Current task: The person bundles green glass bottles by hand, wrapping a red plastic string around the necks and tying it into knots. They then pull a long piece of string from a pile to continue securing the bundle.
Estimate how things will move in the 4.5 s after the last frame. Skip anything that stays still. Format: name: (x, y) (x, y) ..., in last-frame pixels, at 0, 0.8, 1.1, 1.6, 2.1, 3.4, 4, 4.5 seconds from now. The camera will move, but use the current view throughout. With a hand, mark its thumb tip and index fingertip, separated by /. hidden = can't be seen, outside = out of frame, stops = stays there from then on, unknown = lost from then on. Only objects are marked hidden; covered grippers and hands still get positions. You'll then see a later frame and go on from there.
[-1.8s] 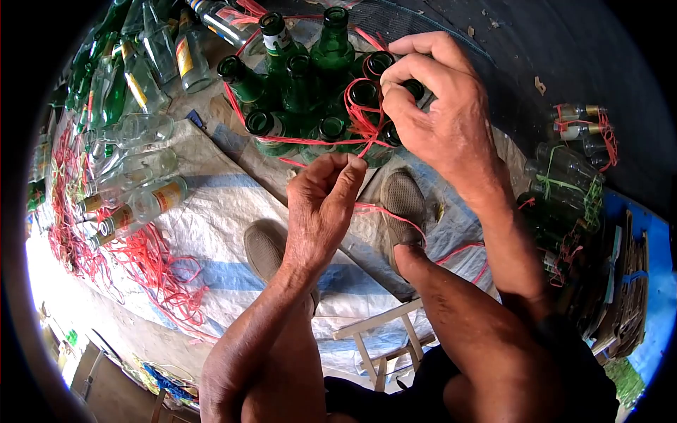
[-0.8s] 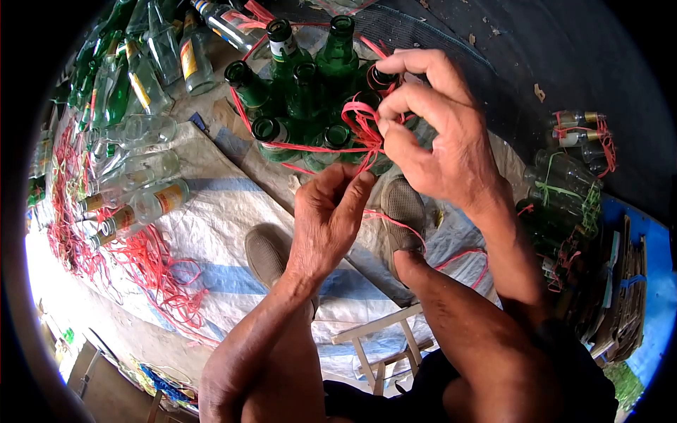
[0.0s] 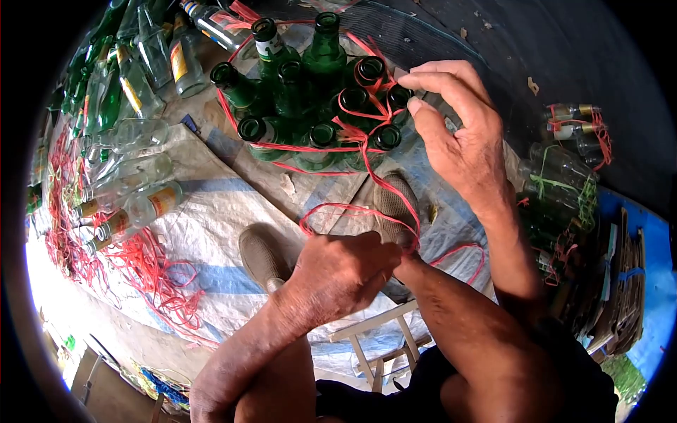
red plastic string: (363, 137) (405, 117) (427, 118) (430, 173) (428, 177) (418, 173) (415, 167) (401, 168)
left hand: (387, 266)/(398, 253) (404, 263)/(414, 247) (408, 245)/(416, 231) (394, 243)/(402, 233) (392, 244)/(401, 233) (396, 247)/(403, 239) stops
right hand: (424, 98)/(417, 80) (424, 149)/(423, 162) (447, 157)/(454, 173) (408, 110)/(408, 92) (389, 92)/(393, 94) (392, 90)/(395, 91) (389, 84)/(379, 70) (381, 77)/(370, 78)

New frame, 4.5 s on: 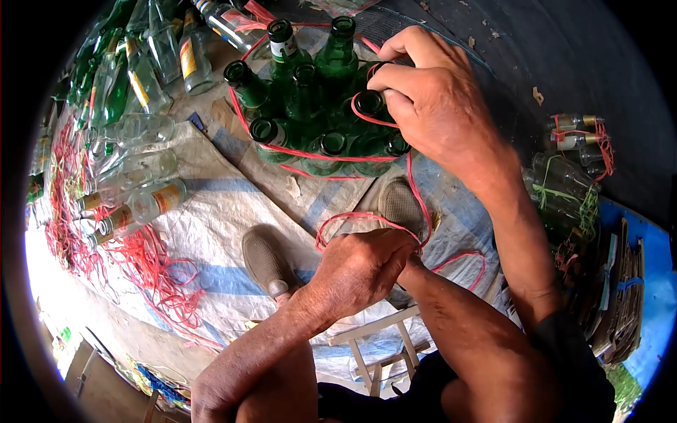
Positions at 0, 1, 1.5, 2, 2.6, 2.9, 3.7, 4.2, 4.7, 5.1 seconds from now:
red plastic string: (411, 176) (416, 173) (421, 205) (429, 185) (479, 182) (478, 177) (450, 180) (455, 154) (465, 161) (475, 164)
left hand: (402, 255)/(408, 246) (420, 297)/(420, 291) (420, 325)/(420, 320) (421, 325)/(421, 319) (412, 308)/(415, 304) (416, 300)/(414, 294) (411, 296)/(413, 292) (417, 292)/(419, 285) (409, 293)/(410, 286) (408, 285)/(406, 282)
right hand: (395, 85)/(384, 85) (449, 141)/(444, 126) (404, 171)/(422, 163) (426, 150)/(429, 142) (467, 95)/(465, 82) (450, 89)/(447, 73) (400, 103)/(401, 102) (395, 78)/(400, 78) (447, 76)/(440, 70) (470, 66)/(461, 59)

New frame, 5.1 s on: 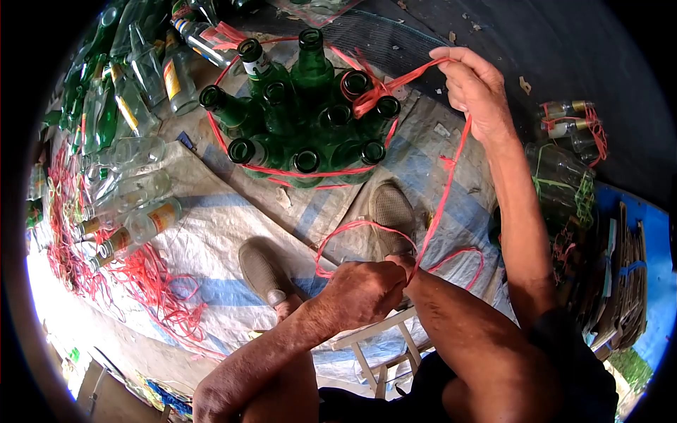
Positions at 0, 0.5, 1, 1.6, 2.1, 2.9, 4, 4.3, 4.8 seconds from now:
red plastic string: (454, 164) (471, 182) (468, 172) (458, 187) (449, 186) (423, 191) stops
left hand: (398, 289)/(395, 286) (391, 283)/(388, 279) (371, 296)/(371, 294) (363, 300)/(363, 298) (364, 292)/(371, 285) (295, 201)/(289, 196) (266, 182)/(243, 165) (265, 181)/(242, 165) (246, 174)/(232, 160)
right hand: (444, 63)/(434, 57) (499, 95)/(487, 94) (520, 34)/(503, 35) (537, 85)/(524, 87) (488, 109)/(480, 114) (459, 118)/(455, 102) (387, 99)/(379, 94) (382, 99)/(376, 96) (390, 71)/(380, 56)

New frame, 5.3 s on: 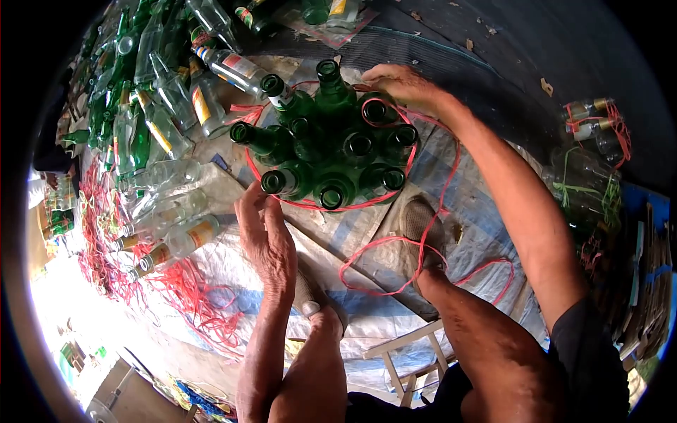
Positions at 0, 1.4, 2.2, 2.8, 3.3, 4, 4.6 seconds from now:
red plastic string: (441, 205) (382, 156) (424, 163) (424, 154) (427, 156) (438, 155) (443, 165)
left hand: (270, 201)/(264, 184) (277, 200)/(263, 183) (287, 204)/(276, 196) (286, 208)/(274, 197) (286, 210)/(275, 195) stops
right hand: (371, 82)/(362, 80) (642, 133)/(621, 82) (486, 127)/(481, 111) (378, 95)/(373, 80) (394, 68)/(383, 67) (466, 104)/(443, 99) (518, 96)/(506, 90)

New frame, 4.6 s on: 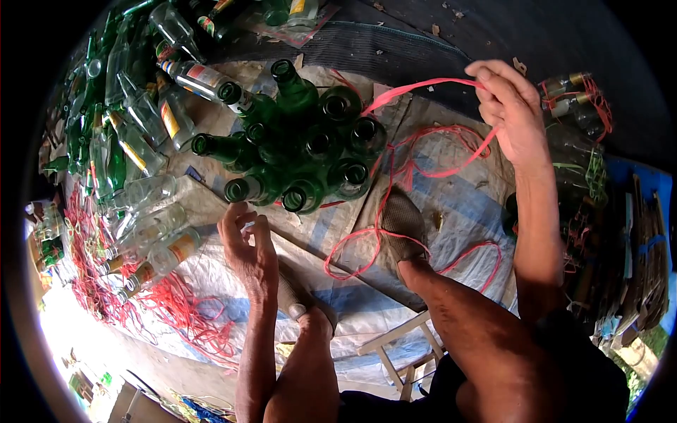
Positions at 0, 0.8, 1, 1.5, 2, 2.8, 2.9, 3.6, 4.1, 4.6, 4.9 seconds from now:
left hand: (258, 221)/(244, 204) (243, 209)/(250, 199) (247, 206)/(257, 198) (247, 188)/(249, 182) (279, 198)/(269, 189) (296, 183)/(288, 180) (297, 185)/(285, 181) (251, 179)/(243, 162) (258, 179)/(250, 161) (291, 173)/(263, 164) (278, 192)/(267, 183)
right hand: (482, 74)/(470, 70) (383, 73)/(368, 70) (354, 69)/(338, 76) (335, 67)/(319, 79) (333, 87)/(317, 92) (330, 88)/(315, 103) (331, 89)/(315, 103) (323, 89)/(312, 94) (330, 86)/(319, 102) (340, 87)/(328, 99) (359, 90)/(347, 102)

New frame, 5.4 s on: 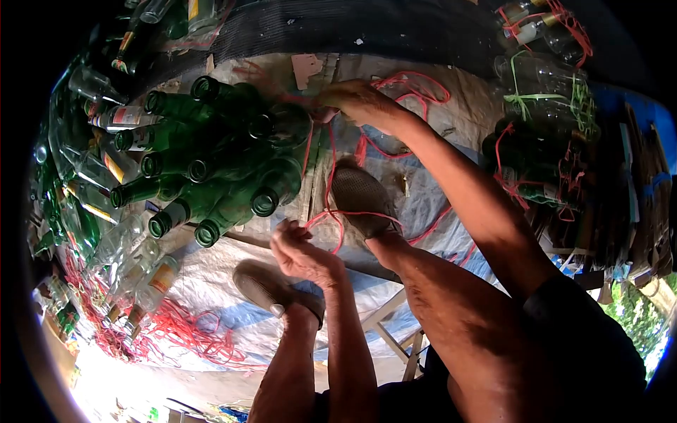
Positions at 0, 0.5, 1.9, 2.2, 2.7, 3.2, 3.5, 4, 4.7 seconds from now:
red plastic string: (332, 125) (336, 111) (331, 113) (331, 113) (329, 120) (324, 122) stops
left hand: (277, 230)/(288, 221) (315, 154)/(321, 143) (301, 161)/(308, 154) (302, 160)/(309, 154) (305, 159)/(311, 155) (303, 160)/(310, 155) (306, 158)/(311, 150) (323, 140)/(316, 136) (319, 132)/(321, 132)
right hand: (321, 108)/(314, 108) (335, 89)/(332, 92) (354, 106)/(351, 106) (362, 115)/(362, 115) (364, 136)/(369, 140) (367, 138)/(370, 143) (364, 146)/(367, 149) (362, 159)/(358, 157) (337, 118)/(347, 129)

